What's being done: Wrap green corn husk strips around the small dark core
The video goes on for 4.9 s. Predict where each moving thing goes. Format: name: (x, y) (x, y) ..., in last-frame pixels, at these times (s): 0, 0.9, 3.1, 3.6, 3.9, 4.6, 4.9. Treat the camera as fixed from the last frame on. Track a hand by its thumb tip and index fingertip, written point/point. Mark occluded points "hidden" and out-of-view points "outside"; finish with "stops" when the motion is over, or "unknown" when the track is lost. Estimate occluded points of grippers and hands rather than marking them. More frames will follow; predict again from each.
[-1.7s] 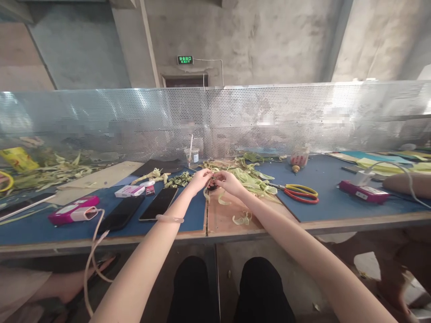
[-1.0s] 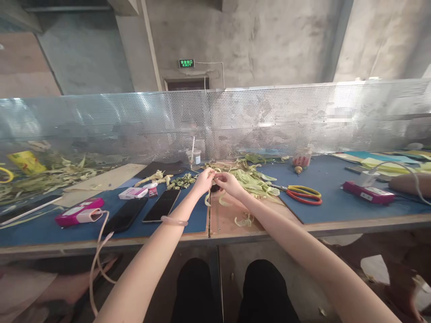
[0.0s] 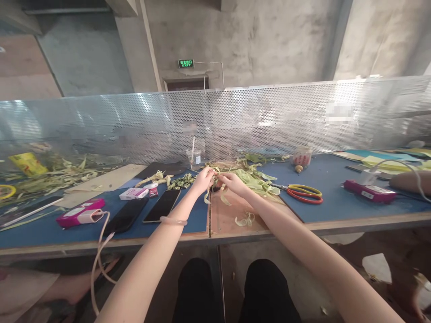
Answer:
small green husk-wrapped bundle: (215, 178) (218, 182) (214, 185) (214, 186) (214, 187) (220, 180) (219, 183)
right hand: (216, 178)/(215, 180) (219, 180)/(219, 180) (220, 183)/(219, 186) (219, 181)/(219, 184) (220, 182)/(219, 184) (224, 185)/(225, 182) (224, 187)/(225, 183)

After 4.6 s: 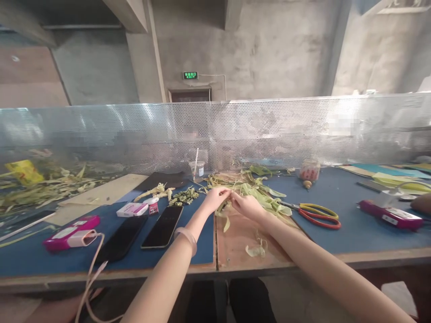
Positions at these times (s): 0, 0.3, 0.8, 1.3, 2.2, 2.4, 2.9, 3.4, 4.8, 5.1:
left hand: (231, 193)/(232, 195) (228, 198)/(228, 199) (227, 200)/(227, 201) (225, 198)/(226, 198) (224, 195)/(226, 195) (225, 198)/(226, 198) (224, 199)/(225, 198) (223, 197)/(224, 197) (220, 194)/(222, 194) (218, 191)/(220, 190)
right hand: (231, 204)/(232, 199) (231, 206)/(232, 201) (231, 208)/(231, 202) (232, 206)/(232, 200) (227, 200)/(228, 195) (225, 203)/(224, 198) (226, 206)/(228, 204) (226, 203)/(227, 203) (222, 195)/(222, 192) (220, 196)/(222, 196)

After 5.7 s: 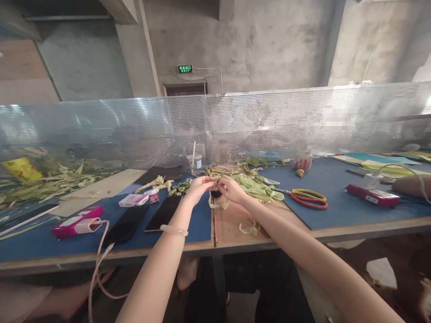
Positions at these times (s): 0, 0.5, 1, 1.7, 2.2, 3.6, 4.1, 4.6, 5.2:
small green husk-wrapped bundle: (217, 183) (217, 181) (211, 176) (217, 178) (216, 180) (213, 180) (216, 177) stops
curled pale green husk strip: (249, 230) (249, 230) (244, 220) (221, 185) (217, 190) hidden hidden hidden hidden
left hand: (214, 179)/(216, 179) (212, 176)/(215, 176) (205, 172)/(208, 171) (212, 175)/(215, 176) (213, 177)/(215, 176) (210, 176)/(211, 175) (213, 177)/(214, 177) (215, 178)/(216, 178) (216, 179)/(218, 180)
right hand: (215, 186)/(215, 185) (219, 184)/(220, 186) (248, 228)/(248, 225) (217, 180)/(218, 179) (218, 183)/(218, 179) (212, 184)/(212, 183) (219, 176)/(220, 174) stops

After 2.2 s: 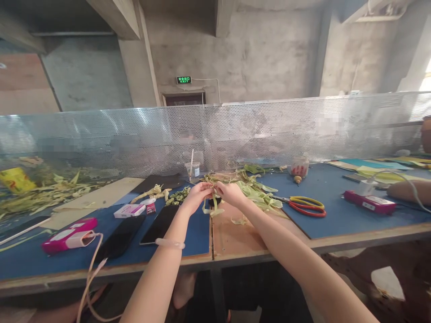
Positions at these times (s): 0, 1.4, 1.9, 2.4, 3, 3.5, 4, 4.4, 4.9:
left hand: (211, 186)/(214, 185) (208, 185)/(209, 184) (211, 186)/(212, 186) (213, 187)/(214, 187) (215, 188)/(216, 189) (213, 188)/(214, 188) (218, 192)/(218, 194) stops
right hand: (216, 192)/(216, 188) (210, 193)/(210, 192) (217, 184)/(218, 183) (217, 185)/(216, 185) (218, 184)/(216, 185) (215, 187)/(213, 186) (217, 186)/(216, 184) stops

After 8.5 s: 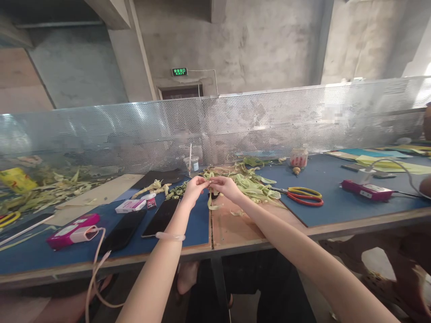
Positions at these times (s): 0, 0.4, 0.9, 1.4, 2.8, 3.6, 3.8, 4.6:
small green husk-wrapped bundle: (209, 180) (208, 181) (209, 181) (211, 181) (216, 182) (217, 184) (216, 184) (212, 184)

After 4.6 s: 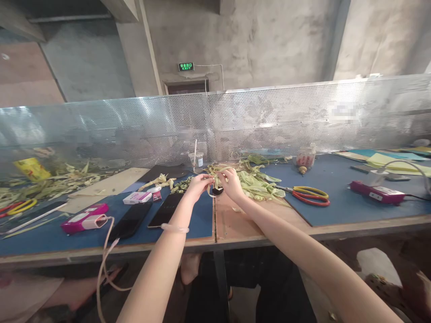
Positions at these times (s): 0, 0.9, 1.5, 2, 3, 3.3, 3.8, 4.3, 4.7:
small green husk-wrapped bundle: (217, 179) (220, 179) (218, 178) (219, 178) (202, 176) (215, 175) (214, 179) (217, 178) (220, 178)
left hand: (212, 176)/(214, 176) (218, 179)/(220, 178) (218, 179)/(219, 178) (219, 179)/(220, 179) (201, 171)/(200, 171) (209, 173)/(210, 173) (213, 175)/(214, 174) stops
right hand: (218, 174)/(217, 174) (217, 176)/(216, 175) (218, 176)/(217, 174) (220, 175)/(219, 174) (222, 176)/(218, 176) (226, 170)/(221, 170) (223, 172)/(221, 174) stops

